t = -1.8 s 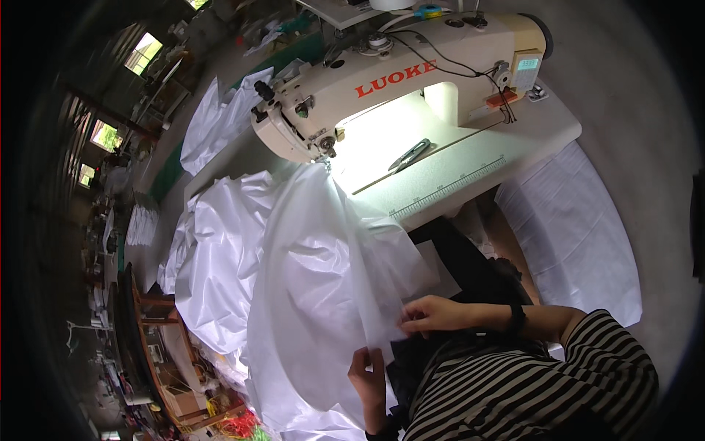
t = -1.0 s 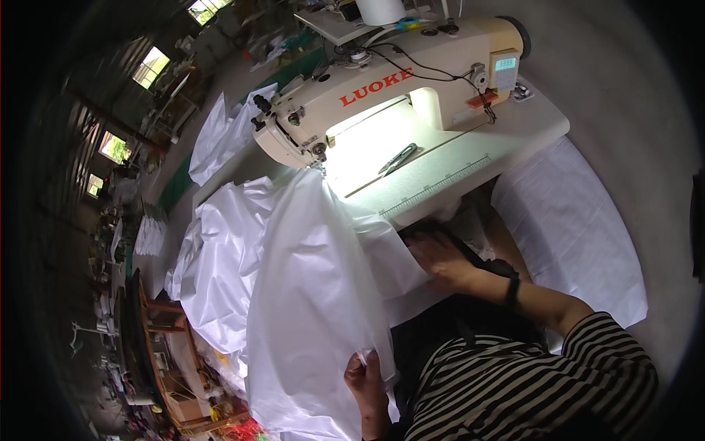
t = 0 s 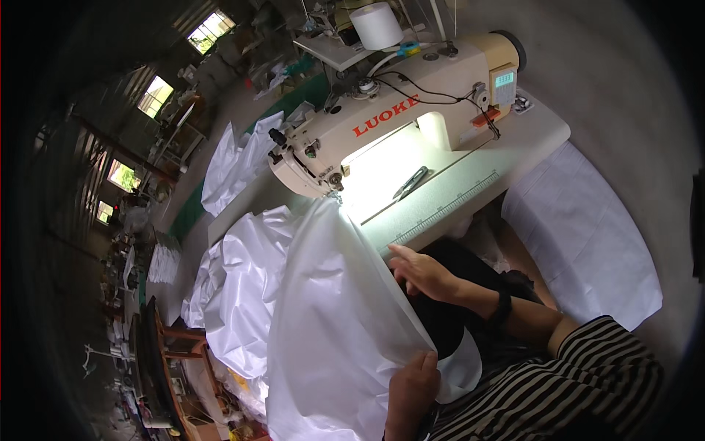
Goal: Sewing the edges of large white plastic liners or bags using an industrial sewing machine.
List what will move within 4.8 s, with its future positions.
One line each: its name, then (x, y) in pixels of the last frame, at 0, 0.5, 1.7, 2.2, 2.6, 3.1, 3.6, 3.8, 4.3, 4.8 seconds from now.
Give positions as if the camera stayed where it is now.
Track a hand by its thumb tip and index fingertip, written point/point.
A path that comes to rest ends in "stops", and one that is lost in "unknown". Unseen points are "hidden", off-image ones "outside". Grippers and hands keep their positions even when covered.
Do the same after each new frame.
large white plastic liner: (314, 314) (309, 302) (287, 288) (294, 300) (306, 304) (307, 309) (317, 310) (317, 311) (322, 315) (325, 318)
left hand: (431, 370)/(433, 359) (391, 330)/(392, 323) (271, 269)/(250, 261) (303, 353)/(301, 351) (350, 347)/(351, 347) (324, 397)/(326, 400) (412, 386)/(409, 374) (392, 386)/(389, 380) (407, 383)/(403, 380) (394, 389)/(392, 387)
right hand: (395, 275)/(389, 269) (381, 269)/(374, 251) (373, 268)/(367, 243) (436, 313)/(429, 305) (476, 285)/(474, 273) (384, 349)/(384, 349) (437, 407)/(434, 397) (448, 423)/(425, 416) (433, 367)/(425, 366) (438, 369)/(443, 372)

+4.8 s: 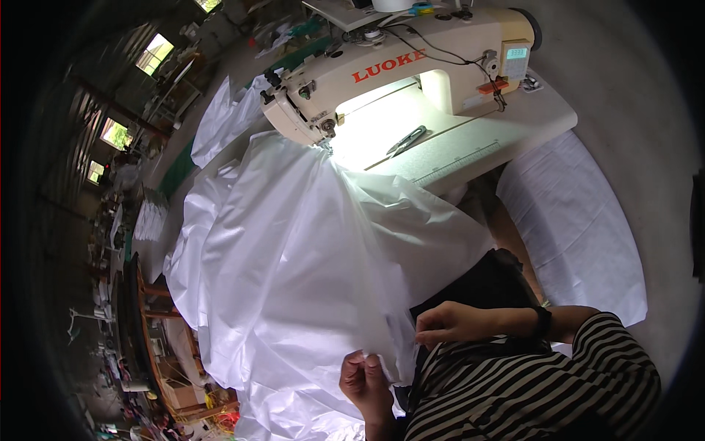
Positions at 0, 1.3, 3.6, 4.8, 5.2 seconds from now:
large white plastic liner: (303, 273) (299, 269) (270, 248) (262, 258) (266, 253)
left hand: (370, 357)/(368, 356) (399, 342)/(398, 339) (309, 258)/(287, 240) (359, 244)/(358, 239) (370, 257)/(374, 247)
right hand: (419, 340)/(423, 345) (460, 279)/(452, 277) (369, 227)/(362, 206) (348, 210)/(353, 220) (381, 222)/(391, 231)

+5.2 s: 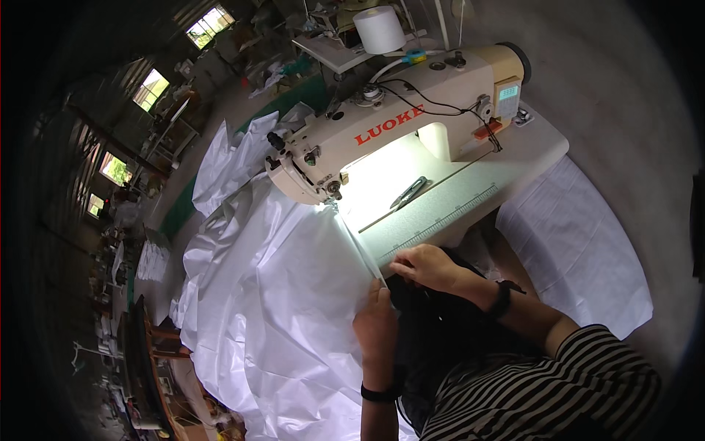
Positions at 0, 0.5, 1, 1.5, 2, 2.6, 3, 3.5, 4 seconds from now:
large white plastic liner: (281, 309) (274, 302) (269, 293) (267, 289) (267, 287) (267, 288) (266, 286) (271, 288) (276, 294)
left hand: (381, 306)/(385, 297) (358, 306)/(342, 290) (311, 258)/(291, 244) (307, 249)/(288, 237) (307, 247)/(288, 236) (305, 246)/(287, 236) (327, 284)/(320, 269) (411, 317)/(411, 309) (400, 311)/(383, 299)
right hand: (389, 273)/(400, 280) (376, 263)/(372, 255) (355, 243)/(348, 228) (355, 243)/(346, 226) (352, 238)/(346, 223) (349, 237)/(345, 223) (356, 241)/(348, 225) (357, 251)/(355, 246) (367, 275)/(365, 267)

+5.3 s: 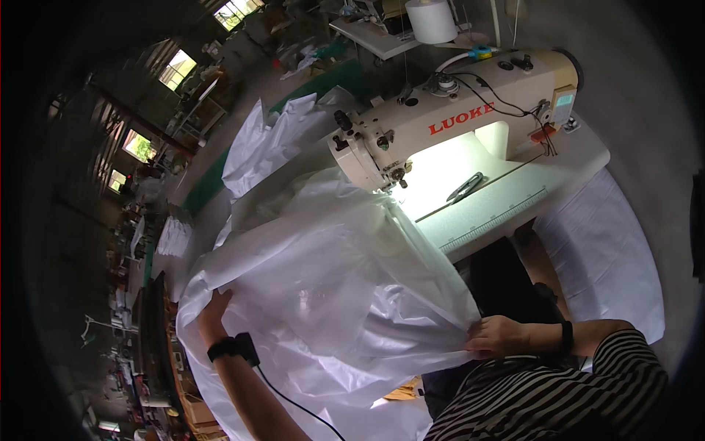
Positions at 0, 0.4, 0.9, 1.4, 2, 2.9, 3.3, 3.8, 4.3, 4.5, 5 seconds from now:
large white plastic liner: (325, 292) (329, 295) (338, 295) (342, 315) (349, 311) (353, 311) (351, 317) (345, 322) (343, 327) stops
left hand: (226, 284)/(211, 272) (357, 319)/(365, 292) (365, 326)/(378, 308) (350, 380)/(351, 377) (390, 326)/(387, 303) (408, 322)/(407, 295) (315, 398)/(310, 396) (303, 346)/(292, 340) (291, 341)/(290, 341) (271, 323)/(272, 322) (277, 334)/(277, 334)
right hand: (473, 362)/(468, 354) (477, 404)/(456, 406) (517, 389)/(498, 390) (466, 309)/(459, 300) (493, 352)/(493, 350) (421, 212)/(417, 209) (406, 298)/(399, 291) (426, 327)/(423, 321) (386, 318)/(382, 315) (427, 322)/(424, 320) (383, 351)/(376, 347)

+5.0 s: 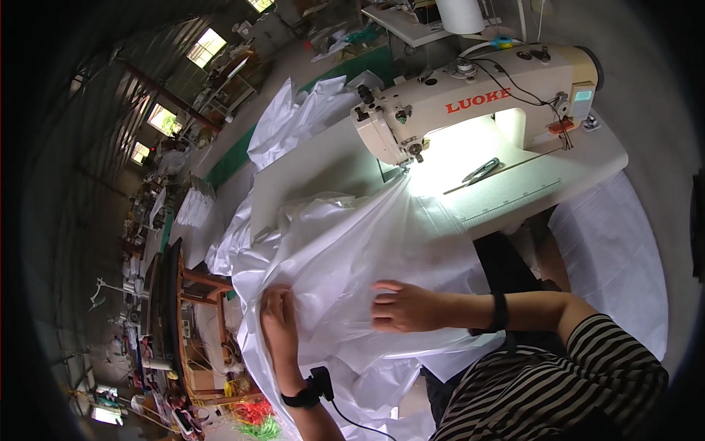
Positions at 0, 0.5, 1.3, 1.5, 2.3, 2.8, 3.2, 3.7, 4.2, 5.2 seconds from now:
large white plastic liner: (347, 292) (360, 290) (363, 292) (357, 294) (361, 291) (365, 272) (363, 269) stops
left hand: (285, 294)/(285, 294) (334, 326)/(337, 326) (407, 338)/(411, 332) (443, 341)/(448, 334) (392, 268)/(388, 257) (418, 209)/(415, 195) (421, 204)/(418, 189) (420, 202)/(418, 187) (419, 201)/(417, 183) (418, 206)/(418, 189)
right hand: (385, 322)/(379, 317) (455, 323)/(453, 315) (432, 307)/(416, 298) (431, 311)/(415, 314) (460, 288)/(461, 299) (441, 185)/(440, 181) (424, 176)/(428, 174) (437, 194)/(442, 191) (434, 209)/(434, 197) (427, 204)/(428, 201)

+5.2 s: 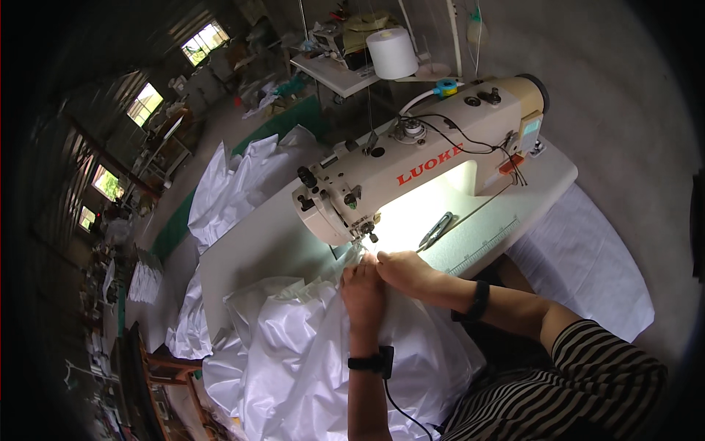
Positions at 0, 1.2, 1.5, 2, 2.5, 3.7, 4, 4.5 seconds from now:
large white plastic liner: (328, 353) (323, 361) (319, 358) (351, 365) (355, 376) (372, 398) (366, 396) (345, 378)
left hand: (375, 277)/(372, 259) (362, 279)/(363, 264) (354, 272)/(357, 259) (409, 386)/(395, 376) (430, 425)/(426, 426) (452, 423)/(454, 418) (466, 419)/(460, 417) (474, 407)/(472, 409)
right hand: (383, 271)/(384, 268) (380, 290)/(370, 273) (368, 281)/(360, 264) (452, 342)/(446, 327) (479, 437)/(476, 433) (492, 426)/(494, 419) (486, 394)/(481, 390) (407, 314)/(399, 299)

